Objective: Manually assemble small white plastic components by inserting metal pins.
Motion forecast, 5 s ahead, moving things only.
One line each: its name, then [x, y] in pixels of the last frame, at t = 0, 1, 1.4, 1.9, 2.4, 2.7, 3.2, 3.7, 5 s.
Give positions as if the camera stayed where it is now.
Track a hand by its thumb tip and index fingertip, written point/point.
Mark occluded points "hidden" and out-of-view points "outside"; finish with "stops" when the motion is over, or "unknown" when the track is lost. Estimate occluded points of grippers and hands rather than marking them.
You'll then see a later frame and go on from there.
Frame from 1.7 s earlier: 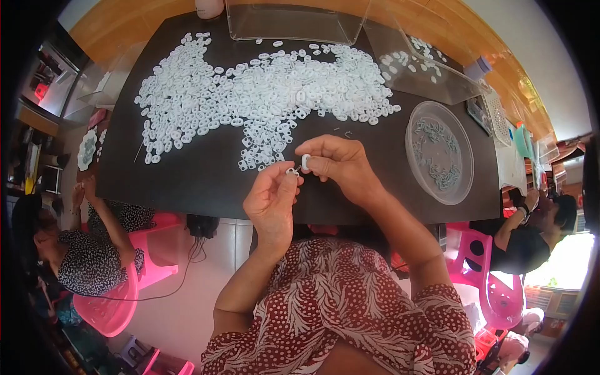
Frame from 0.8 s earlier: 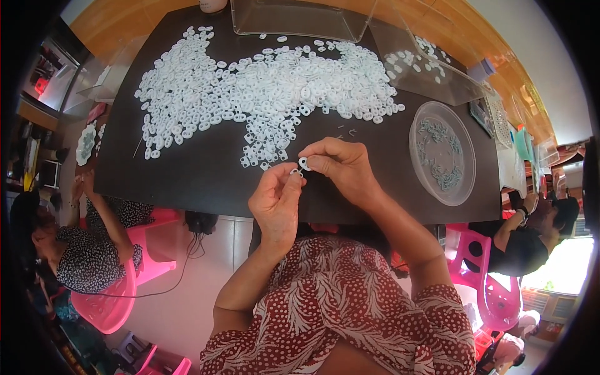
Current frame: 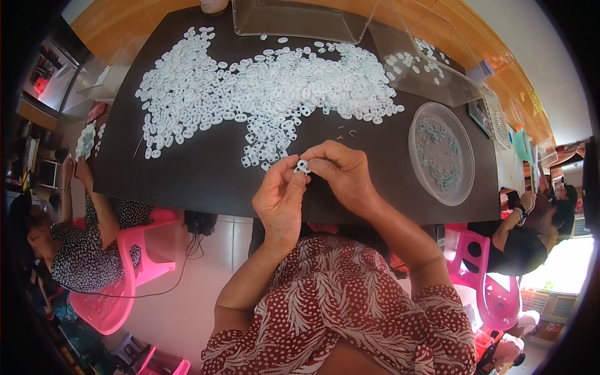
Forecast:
white oval plastic shell: [303, 166] [302, 165] [304, 166] [304, 169] [303, 172] [298, 174] [301, 177] stops
left hand: [302, 173]/[296, 157] [293, 167]/[296, 156] [293, 167]/[298, 156] [294, 173]/[294, 157] [293, 177]/[295, 163] [285, 177]/[290, 164] [289, 182]/[294, 169] [289, 180]/[294, 172] [285, 182]/[295, 179]
right hand: [312, 164]/[308, 159] [309, 176]/[307, 158] [311, 177]/[308, 157] [309, 180]/[310, 157] [306, 183]/[309, 162] [302, 185]/[306, 164] [304, 184]/[308, 168] [305, 183]/[306, 169] [297, 181]/[304, 171]

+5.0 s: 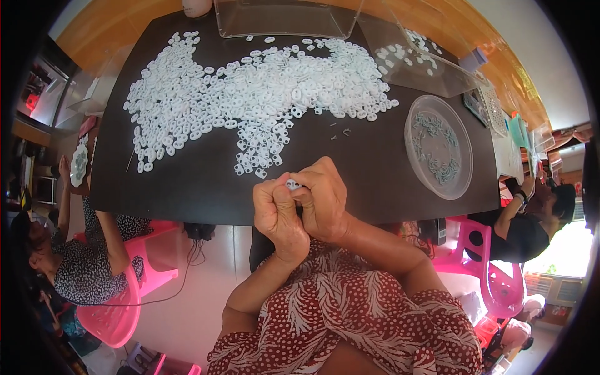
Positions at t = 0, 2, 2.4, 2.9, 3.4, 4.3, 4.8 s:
U-shaped metal pin: [333, 125] hidden hidden hidden hidden [306, 154] [303, 160]
left hand: [280, 189]/[290, 184] [292, 168]/[294, 161] [277, 135]/[283, 127] [285, 140]/[287, 133] [287, 132]/[286, 131] [298, 154]/[298, 148] [297, 162]/[297, 153]
right hand: [292, 186]/[298, 176] [333, 123]/[335, 123] [328, 130]/[333, 128] [335, 130]/[335, 127] [332, 137]/[333, 134] [312, 155]/[310, 141] [310, 161]/[309, 147]

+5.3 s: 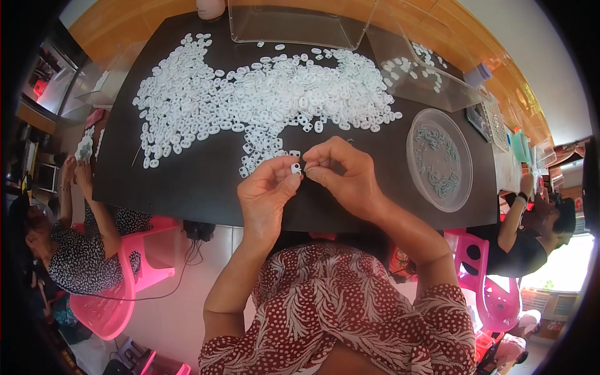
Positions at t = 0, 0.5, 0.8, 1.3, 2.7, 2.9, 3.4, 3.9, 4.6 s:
small white plastic insert: [295, 169] [295, 175] [298, 177] [291, 177] [285, 175] [284, 173] [284, 173] [286, 175] [292, 183]
U-shaped metal pin: [303, 170] [302, 175] [301, 175] [295, 174] [293, 173] [291, 171] [291, 171] [291, 173] [296, 179]
white oval plastic shell: [319, 127] [319, 127] [319, 127] [319, 127] hidden hidden [315, 129] [305, 152] [300, 172]
left hand: [297, 175]/[295, 160] [298, 179]/[296, 169] [295, 180]/[294, 175] [290, 180]/[289, 171] [287, 179]/[284, 166] [286, 177]/[283, 164] [286, 177]/[284, 166] [287, 179]/[283, 164] [295, 185]/[289, 169]
right hand: [312, 171]/[310, 158] [307, 175]/[306, 164] [307, 176]/[305, 168] [303, 177]/[301, 169] [316, 129]/[325, 130] [318, 129]/[326, 129] [317, 132]/[323, 128] [309, 156]/[306, 144] [308, 168]/[301, 164]

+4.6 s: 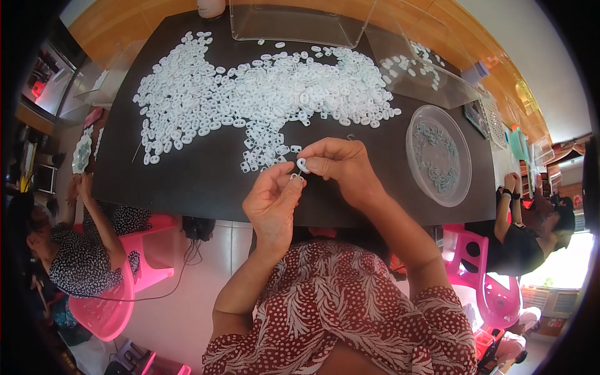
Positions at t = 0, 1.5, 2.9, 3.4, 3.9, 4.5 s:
small white plastic insert: [294, 177] [299, 176] [302, 182] [300, 186] [298, 186] [296, 191]
white oval plastic shell: [303, 165] [297, 169] [301, 174] [300, 179] [297, 179] [296, 185]
left hand: [297, 179]/[291, 164] [289, 173]/[289, 159] [290, 181]/[292, 165] [289, 184]/[290, 172] [288, 187]/[288, 171] [286, 192]/[286, 176]
right hand: [310, 162]/[303, 158] [302, 184]/[301, 162] [305, 186]/[307, 166] [302, 190]/[306, 170] [301, 191]/[305, 171] [300, 192]/[302, 175]

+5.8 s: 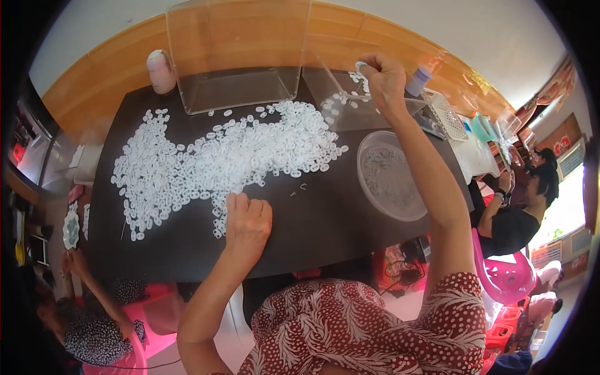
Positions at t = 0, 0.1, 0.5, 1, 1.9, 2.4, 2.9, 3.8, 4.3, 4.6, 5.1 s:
small white plastic insert: hidden hidden hidden hidden hidden hidden hidden hidden [266, 222] [264, 221] [261, 210]
bunch of metal pins: hidden hidden hidden hidden hidden [297, 186] [287, 188] [265, 187] stops
left hand: [261, 213]/[263, 211] [264, 213]/[265, 211] [263, 213]/[263, 215] [273, 230]/[271, 226] [279, 224]/[274, 224] [279, 227]/[275, 226] unknown
right hand: [362, 63]/[362, 59] [365, 65]/[364, 60] [311, 153]/[307, 149] [298, 191]/[302, 190] [318, 177]/[316, 176] [304, 180]/[304, 177] [298, 185]/[297, 182] [285, 186]/[287, 184] [287, 192]/[284, 183] [285, 190]/[284, 181] [278, 191]/[276, 182]

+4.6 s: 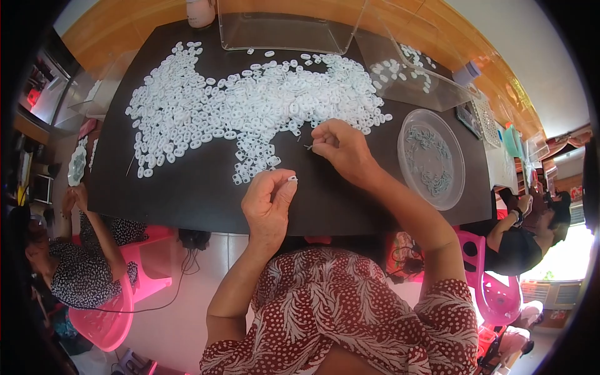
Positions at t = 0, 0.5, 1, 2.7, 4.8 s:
small white plastic insert: [292, 178] [290, 166] [286, 176] [285, 184] [287, 186]
U-shaped metal pin: [308, 147] [304, 150] [294, 175] [289, 183] [294, 185]
white oval plastic shell: hidden hidden [334, 129] [334, 129] [334, 143]
left hand: [293, 182]/[289, 176] [291, 171]/[287, 159] [288, 177]/[288, 171] [283, 186]/[283, 180] [286, 187]/[284, 183]
right hand: [317, 148]/[318, 139] [311, 148]/[310, 138] [301, 174]/[299, 161] [297, 184]/[295, 176] [341, 145]/[342, 137]

